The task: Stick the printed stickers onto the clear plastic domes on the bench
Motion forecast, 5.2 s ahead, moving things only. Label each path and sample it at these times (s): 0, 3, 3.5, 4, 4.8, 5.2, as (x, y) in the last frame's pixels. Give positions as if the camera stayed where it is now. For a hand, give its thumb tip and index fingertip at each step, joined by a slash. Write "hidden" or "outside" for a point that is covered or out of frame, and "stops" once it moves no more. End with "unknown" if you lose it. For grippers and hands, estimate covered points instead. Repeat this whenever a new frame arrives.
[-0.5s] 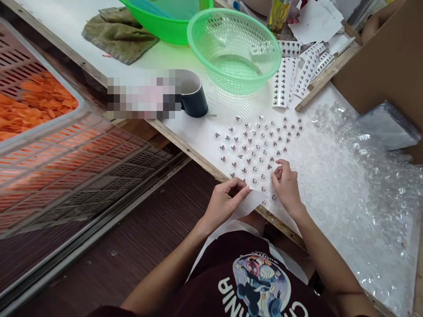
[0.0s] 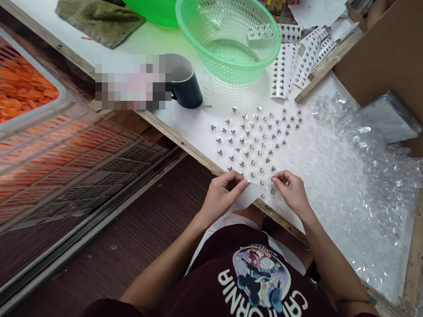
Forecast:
printed sticker strip: hidden (291, 84) (306, 178) (274, 211) (243, 228) (268, 202)
left hand: (248, 181)/(244, 188) (312, 58)/(314, 62) (282, 204)/(313, 205) (275, 207)/(276, 196) (261, 199)/(238, 212) (274, 190)/(256, 200)
right hand: (273, 178)/(273, 180) (396, 212)/(398, 211) (312, 195)/(307, 168) (288, 208)/(283, 206) (270, 204)/(270, 206) (278, 184)/(286, 174)

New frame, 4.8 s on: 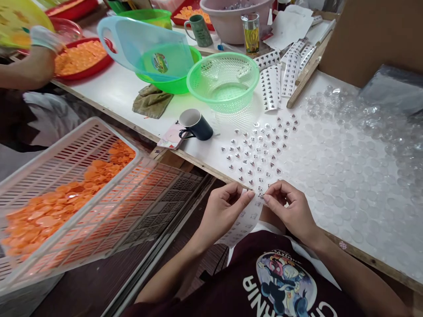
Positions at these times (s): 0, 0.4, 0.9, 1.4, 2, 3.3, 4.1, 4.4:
printed sticker strip: (245, 218) (269, 198) (267, 192) (267, 191) (267, 191) (252, 201) (263, 189) (265, 186)
small printed sticker: hidden (278, 166) (323, 108) (310, 111) (320, 121) (317, 125) stops
small printed sticker: hidden hidden (315, 120) (307, 124) stops
left hand: (255, 193)/(241, 206) (273, 186)/(260, 198) (268, 180)/(261, 191) (267, 179)/(260, 190) (267, 180)/(261, 190) (253, 174)/(261, 173) (260, 179)/(257, 189) (264, 180)/(264, 183)
right hand: (265, 197)/(267, 199) (275, 180)/(281, 171) (316, 119)/(327, 111) (309, 125)/(310, 115) (320, 121)/(322, 124) (261, 177)/(262, 180) (271, 180)/(269, 183) (272, 182)/(272, 181)

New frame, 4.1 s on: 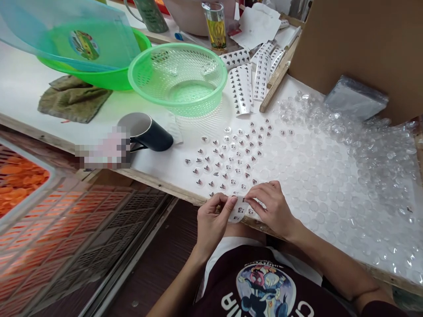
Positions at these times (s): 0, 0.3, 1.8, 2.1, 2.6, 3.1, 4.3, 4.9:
printed sticker strip: (239, 210) (241, 205) (236, 208) (237, 208) (237, 208) (235, 206) (233, 217) (235, 214)
left hand: (234, 199)/(231, 209) (239, 198)/(239, 201) (233, 198)/(231, 210) (233, 199)/(231, 210) (233, 198)/(230, 210) stops
right hand: (247, 198)/(244, 202) (249, 199)/(249, 199) (278, 139)/(278, 127) (274, 134)/(274, 134) (269, 140)/(268, 136) (236, 196)/(241, 195) (265, 151)/(275, 140) (271, 144)/(273, 134)

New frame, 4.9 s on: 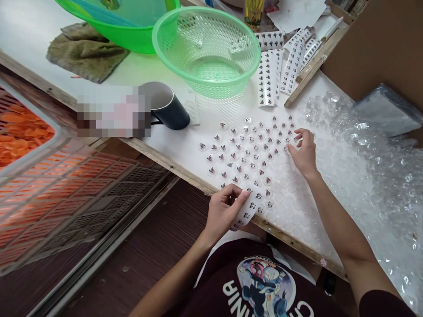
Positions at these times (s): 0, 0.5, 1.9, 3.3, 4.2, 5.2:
right hand: (291, 144)/(296, 134) (295, 146)/(295, 146) (257, 182)/(263, 167) (274, 167)/(274, 166) (266, 189)/(265, 188) (290, 155)/(293, 144)

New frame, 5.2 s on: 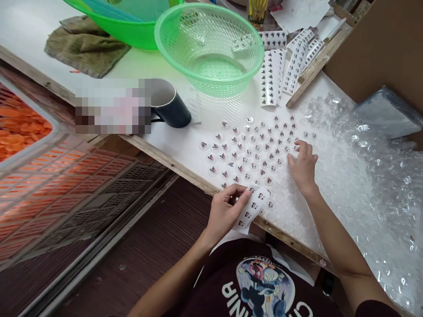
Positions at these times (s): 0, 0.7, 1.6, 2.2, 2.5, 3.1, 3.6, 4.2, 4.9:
printed sticker strip: (252, 209) (251, 209) (244, 217) (247, 218) (246, 218) (246, 217) (246, 218) (243, 218) (242, 222)
right hand: (291, 156)/(295, 144) (287, 164)/(290, 162) (263, 195)/(262, 198) (282, 175)/(295, 163) (284, 171)/(290, 161) (293, 175)/(294, 173) (278, 186)/(278, 190) (260, 199)/(263, 201) (267, 196)/(267, 198)

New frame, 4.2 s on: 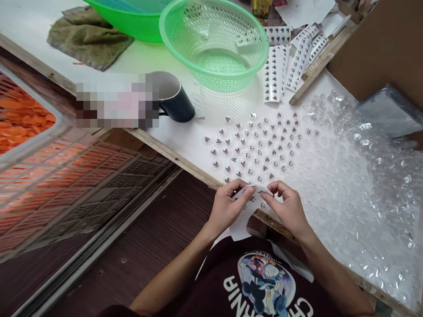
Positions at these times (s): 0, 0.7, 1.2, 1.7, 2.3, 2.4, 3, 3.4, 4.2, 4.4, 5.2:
printed sticker strip: (246, 211) (245, 216) (243, 215) (242, 215) (242, 215) (242, 215) (245, 211) (240, 224) (241, 217) stops
right hand: (262, 194)/(265, 196) (270, 190)/(270, 192) (290, 179)/(303, 170) (284, 191)/(286, 181) (288, 179)/(289, 182) (287, 179)/(288, 182) (260, 196)/(264, 193) (263, 194)/(262, 194) (303, 164)/(315, 156) (301, 166)/(311, 159) (306, 161)/(307, 165)

